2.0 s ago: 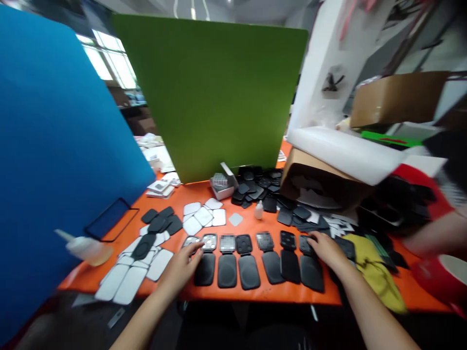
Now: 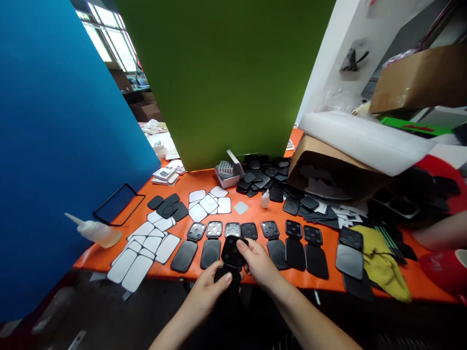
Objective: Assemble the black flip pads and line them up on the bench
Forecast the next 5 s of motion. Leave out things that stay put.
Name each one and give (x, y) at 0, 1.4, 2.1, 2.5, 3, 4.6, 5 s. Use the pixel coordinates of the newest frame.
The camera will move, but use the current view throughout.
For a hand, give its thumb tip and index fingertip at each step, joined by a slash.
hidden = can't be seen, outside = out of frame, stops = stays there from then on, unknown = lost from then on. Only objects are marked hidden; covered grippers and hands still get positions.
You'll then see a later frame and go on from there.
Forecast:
black flip pad: (231, 269) (255, 274) (279, 292) (287, 299) (276, 315) (258, 293) (256, 297)
smartphone: hidden outside outside (378, 326) (279, 267) (268, 246) (269, 251)
left hand: (234, 274)/(237, 270) (261, 284)/(259, 270) (288, 298)/(292, 289) (299, 303)/(297, 299) (291, 309)/(288, 301) (272, 284)/(275, 284) (270, 288)/(273, 287)
right hand: (238, 241)/(237, 253) (266, 244)/(262, 248) outside outside/(379, 316) (279, 300)/(278, 243) (273, 230)/(244, 233) (265, 239)/(246, 235)

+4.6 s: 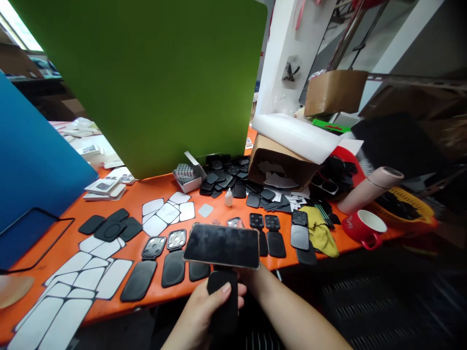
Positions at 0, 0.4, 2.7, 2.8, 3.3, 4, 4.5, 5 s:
black flip pad: (223, 295) (222, 298) (154, 342) (93, 308) (119, 261) stops
black flip pad: (258, 231) (258, 231) (258, 231) (258, 231) (258, 231) (258, 231) (264, 241) (264, 278)
smartphone: (222, 246) (223, 250) (203, 303) (214, 294) (231, 298) (305, 288) (319, 249) (289, 244)
left hand: (233, 281)/(238, 280) (233, 285)/(237, 283) outside/(148, 345) (102, 307)/(108, 292) (94, 292)/(76, 282) (259, 243)/(250, 225) (264, 245)/(264, 239) (268, 282)/(266, 257)
right hand: (233, 227)/(207, 237) (227, 238)/(209, 239) (218, 263)/(198, 289) (224, 257)/(204, 277) (240, 260)/(220, 282) (300, 255)/(278, 256) (310, 226)/(291, 229) (263, 215)/(265, 229)

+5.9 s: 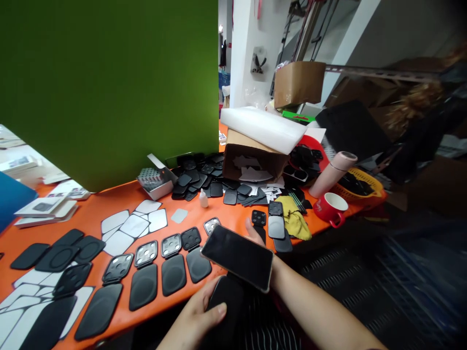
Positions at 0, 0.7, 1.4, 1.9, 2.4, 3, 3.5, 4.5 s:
black flip pad: (226, 301) (218, 247) (238, 225) stops
black flip pad: (259, 224) (259, 224) (260, 223) (246, 258) (237, 275) (247, 245) (252, 221) (252, 221)
black flip pad with gray panel: (276, 221) (276, 221) (276, 221) (276, 221) (276, 221) (276, 221) (280, 215) (255, 265)
smartphone: (238, 257) (280, 253) (306, 241) (274, 228) (254, 240) (307, 234) (325, 238) (279, 233)
left hand: (226, 305)/(231, 271) (218, 255)/(217, 239) (266, 237)/(254, 215) (255, 263)/(252, 243) (243, 282)/(243, 256) (245, 257)/(244, 240) (283, 227)/(270, 208) (261, 257)/(259, 256)
right hand: (249, 220)/(222, 243) (280, 230)/(264, 238) (311, 224)/(289, 225) (261, 205)/(253, 212) (259, 205)/(242, 226) (305, 224)/(289, 231) (326, 230)/(307, 233) (269, 217)/(260, 223)

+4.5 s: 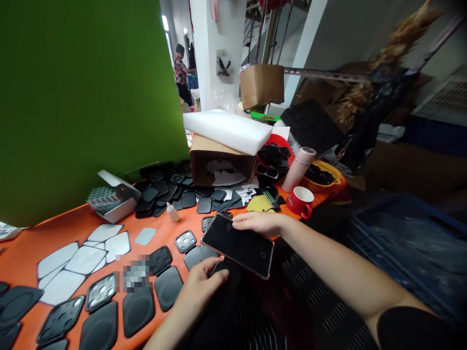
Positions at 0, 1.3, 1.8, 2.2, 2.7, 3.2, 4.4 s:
black flip pad with gray panel: (225, 279) (213, 314) (222, 290) (236, 272) (228, 289) (206, 299) (245, 244)
smartphone: (238, 245) hidden (250, 260) (322, 279) (323, 285) stops
left hand: (230, 270)/(229, 268) (223, 302)/(222, 301) (222, 299)/(222, 302) (234, 280)/(231, 275) (230, 288)/(230, 283) (221, 292)/(223, 284) (253, 254)/(255, 245)

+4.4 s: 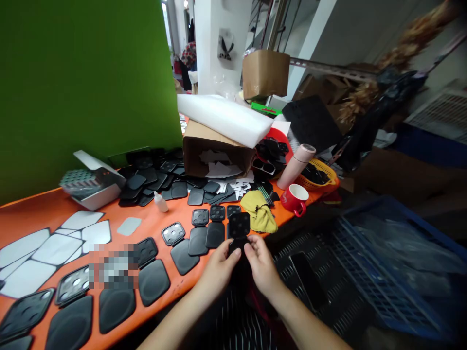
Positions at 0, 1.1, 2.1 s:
black flip pad with gray panel: (237, 243) (220, 278) (201, 299)
left hand: (243, 251)/(245, 241) (223, 291)/(227, 285) (193, 297)/(206, 287)
right hand: (250, 240)/(247, 234) (232, 242)/(235, 256) (210, 262)/(208, 269)

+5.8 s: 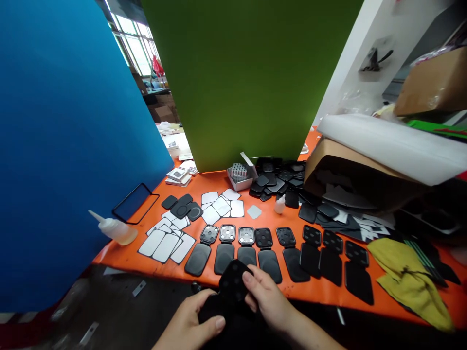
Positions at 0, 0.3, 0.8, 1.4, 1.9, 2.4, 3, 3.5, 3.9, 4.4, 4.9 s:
black flip pad: (225, 301) (219, 296) (220, 287) (180, 263) (188, 245) stops
black flip pad with ring: (175, 206) (175, 206) (175, 206) (175, 206) (175, 206) (175, 206) (163, 208) (246, 292) (263, 291) (264, 293) (267, 287)
left hand: (228, 321)/(230, 308) (218, 311)/(223, 291) (221, 305)/(224, 290) (184, 264)/(179, 254) (188, 249)/(184, 238) (180, 219)/(172, 212) (171, 206)/(164, 202) (242, 283)/(263, 299) (267, 309)/(268, 295) (269, 308)/(270, 293) (272, 308)/(276, 291)
right hand: (245, 271)/(241, 286) (235, 271)/(236, 285) (237, 262)/(237, 277) (242, 269)/(238, 261) (253, 276)/(251, 292) (250, 279)/(250, 292) (248, 281)/(250, 293) (255, 267)/(251, 258) (270, 264)/(268, 263) (285, 246)/(271, 263) (282, 257)/(276, 273)

